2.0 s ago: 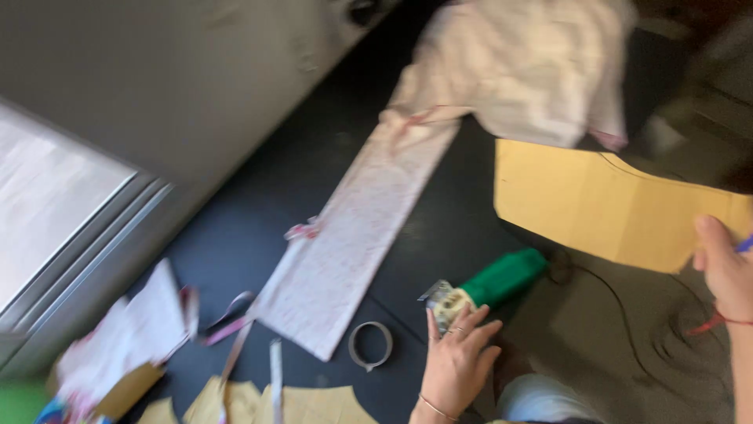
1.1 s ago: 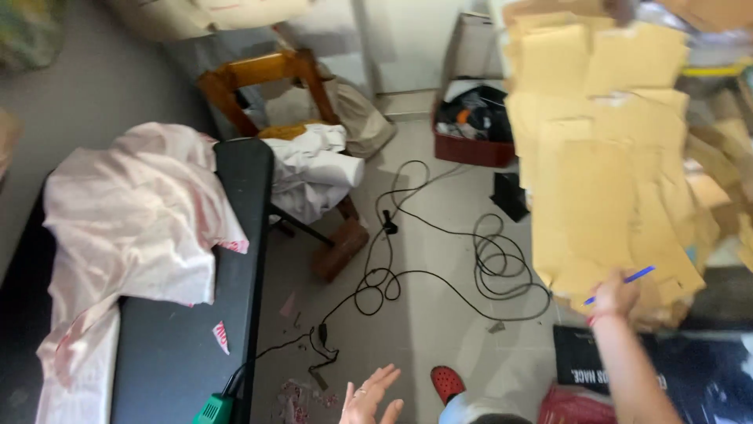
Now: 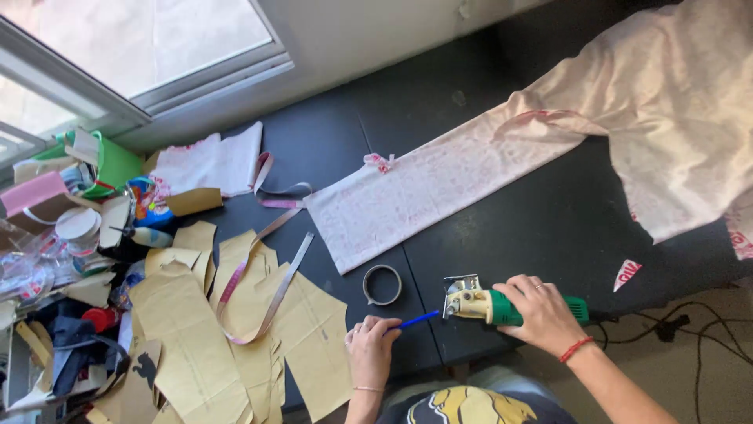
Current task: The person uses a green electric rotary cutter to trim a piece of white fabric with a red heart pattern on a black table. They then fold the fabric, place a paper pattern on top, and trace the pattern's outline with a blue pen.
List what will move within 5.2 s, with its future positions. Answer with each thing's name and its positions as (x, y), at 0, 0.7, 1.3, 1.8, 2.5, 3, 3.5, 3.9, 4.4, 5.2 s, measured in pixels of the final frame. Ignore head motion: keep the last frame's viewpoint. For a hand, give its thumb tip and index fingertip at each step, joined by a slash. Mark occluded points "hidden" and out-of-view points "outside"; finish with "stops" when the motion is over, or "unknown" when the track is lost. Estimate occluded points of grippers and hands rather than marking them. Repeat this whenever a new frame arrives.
blue pen: (412, 322) (403, 302) stops
green electric rotary cutter: (508, 306) (539, 249) (532, 233) (511, 206) (532, 193) (506, 167) (486, 141) (633, 216) (542, 302) (490, 306)
heart-print fabric bodice piece: hidden hidden hidden hidden hidden hidden (390, 193) (452, 190) (451, 184) (428, 190)
left hand: (399, 331)/(400, 324) (466, 219)/(459, 192) (456, 203)/(456, 190) (454, 200)/(453, 190) (453, 200)/(452, 189) (457, 203)/(453, 190) (461, 208)/(458, 193) (524, 205)/(531, 177) (401, 253)/(405, 255) (393, 253)/(397, 262)
right hand: (502, 330)/(495, 287) (510, 242)/(522, 235) (494, 222)/(508, 213) (470, 192)/(488, 193) (496, 187)/(501, 178) (474, 163)/(484, 162) (461, 146)/(472, 123) (594, 215)/(615, 221) (508, 298)/(522, 288) (444, 299)/(467, 292)

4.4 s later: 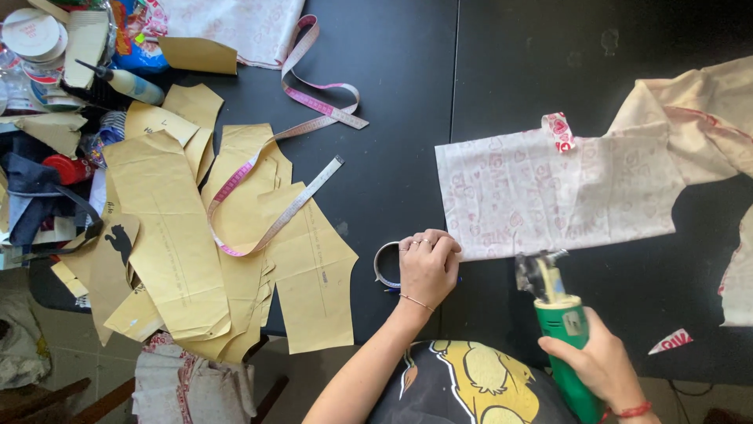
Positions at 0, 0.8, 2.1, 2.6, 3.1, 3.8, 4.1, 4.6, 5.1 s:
green electric rotary cutter: (564, 333) (498, 316) (473, 196) (547, 240) (601, 271) (672, 399) (667, 370) (666, 321) (672, 310)
heart-print fabric bodice piece: (555, 192) (524, 192) (543, 199) (543, 199) (543, 199) (588, 200) (583, 197) (616, 171) (557, 118)
narrow white fabric strip: hidden hidden (418, 246) (228, 400) hidden hidden hidden hidden hidden
left hand: (448, 246)/(452, 252) (438, 242)/(439, 255) (401, 290)/(396, 289) (212, 420)/(212, 417) (340, 378)/(348, 376) (509, 243)/(521, 243) (490, 227)/(525, 227) (685, 79)/(624, 90) (610, 204)/(613, 194)
right hand: (544, 340)/(561, 329) (475, 315)/(501, 313) (441, 203)/(469, 196) unknown

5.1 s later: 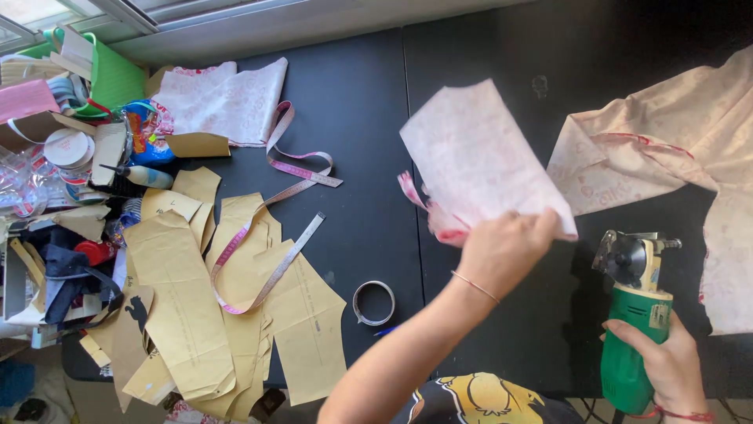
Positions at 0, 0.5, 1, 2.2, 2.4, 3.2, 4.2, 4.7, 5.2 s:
green electric rotary cutter: (635, 320) (622, 343) (616, 374) (575, 356) (579, 360) (567, 389) (535, 381) (520, 358) (498, 315)
heart-print fabric bodice piece: (482, 163) (491, 219) (487, 228) (481, 223) (478, 225) (476, 218) stops
left hand: (541, 229)/(540, 220) (488, 327)/(485, 297) (501, 321)/(492, 313) (453, 242)/(439, 248) (431, 242)/(436, 227) (477, 313)/(472, 270) (454, 325)/(465, 324) (450, 324)/(463, 326) (450, 323)/(455, 327)
right hand: (613, 320)/(627, 312) (600, 350)/(612, 343) (592, 382)/(608, 367) (554, 366)/(574, 349) (557, 368)/(576, 354) (552, 411)/(566, 385) (514, 393)/(539, 376) (500, 366)/(524, 352) (478, 326)/(500, 307)

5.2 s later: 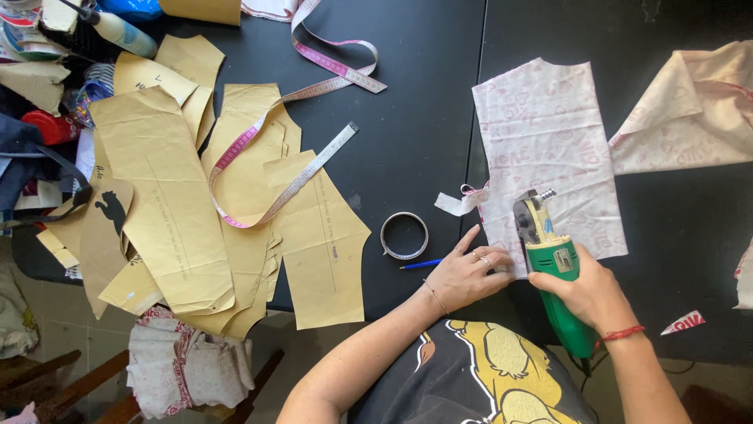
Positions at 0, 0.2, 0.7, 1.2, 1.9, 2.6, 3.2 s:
green electric rotary cutter: (554, 270) (549, 250) (539, 217) (517, 224) (532, 189) (543, 144) (545, 125)
irregular heart-print fabric offcut: hidden hidden (475, 199) (442, 168) (443, 168) (475, 137) (482, 141)
left hand: (503, 271)/(508, 276) (514, 266)/(505, 271) (487, 247)/(477, 248) (481, 161)/(481, 160) (475, 167)/(474, 165) (481, 163)/(473, 167) (494, 181)/(489, 160)
right hand: (533, 278)/(553, 261) (528, 258)/(549, 239) (519, 225)/(538, 213) (493, 217)/(512, 217) (496, 187)/(527, 183) (520, 147)/(537, 147) (522, 131)/(537, 132)

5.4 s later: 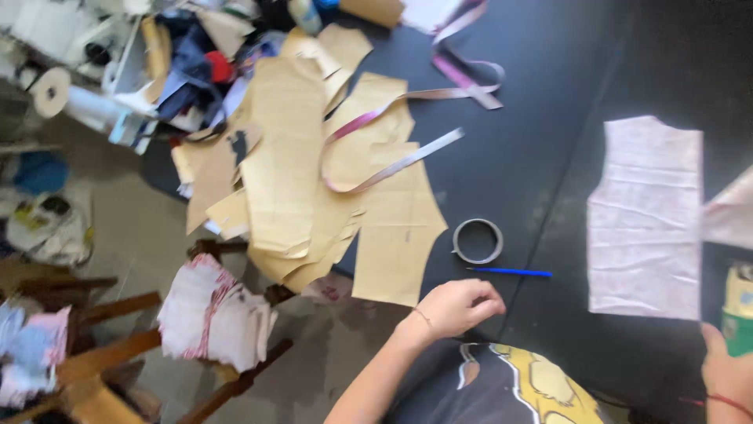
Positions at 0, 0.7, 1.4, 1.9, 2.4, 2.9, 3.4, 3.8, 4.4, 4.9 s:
green electric rotary cutter: (740, 318) outside stops
heart-print fabric bodice piece: (647, 219) (639, 224) (643, 229) (575, 233) (567, 239) (561, 235) (564, 137) (583, 210) (558, 275) (563, 273)
thin tape roll: (478, 241) (456, 235) (438, 230) stops
left hand: (498, 305)/(500, 312) (499, 217)/(505, 221) (638, 272)/(610, 262) (507, 247)/(501, 242) (501, 246)/(497, 238) (520, 261)/(517, 257) (507, 102)/(492, 108) (541, 268)/(531, 258) (501, 265)/(494, 265) (512, 272)/(512, 264)
right hand: (707, 325)/(732, 343) (696, 305)/(710, 293) (657, 306)/(645, 285) (676, 205)/(663, 197) (638, 183)/(643, 183) (633, 178)/(643, 169) (743, 41)/outside (747, 233)/outside (682, 240)/(678, 238) (701, 249)/(697, 260)

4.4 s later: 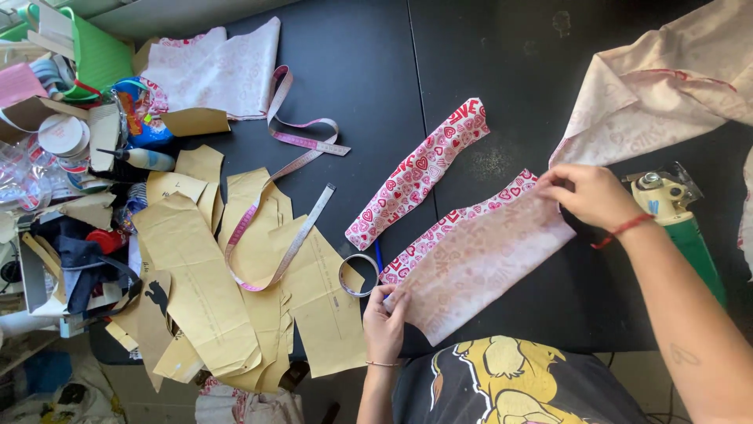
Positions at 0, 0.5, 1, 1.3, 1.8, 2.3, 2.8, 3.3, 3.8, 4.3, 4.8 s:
green electric rotary cutter: (680, 236) (680, 236) (680, 236) (680, 236) (680, 236) (680, 236) (642, 297) (588, 300) (571, 295) (545, 275) (516, 241)
left hand: (406, 293)/(401, 295) (414, 298)/(412, 289) (398, 278)/(399, 271) (399, 283)/(400, 276) (395, 286)/(398, 281) (476, 255)/(482, 253) (539, 251)/(519, 205) (538, 255)/(517, 207) (539, 255)/(516, 207) (538, 255)/(516, 205) (532, 253)/(514, 203)
right hand: (540, 193)/(538, 191) (557, 195)/(562, 204) (535, 180)/(539, 179) (531, 178)/(535, 179) (529, 177)/(532, 176) (644, 254)/(720, 220) (657, 322)/(633, 300) (594, 313)/(617, 304) (586, 305)/(610, 296) (564, 287)/(588, 287) (546, 262)/(567, 269)

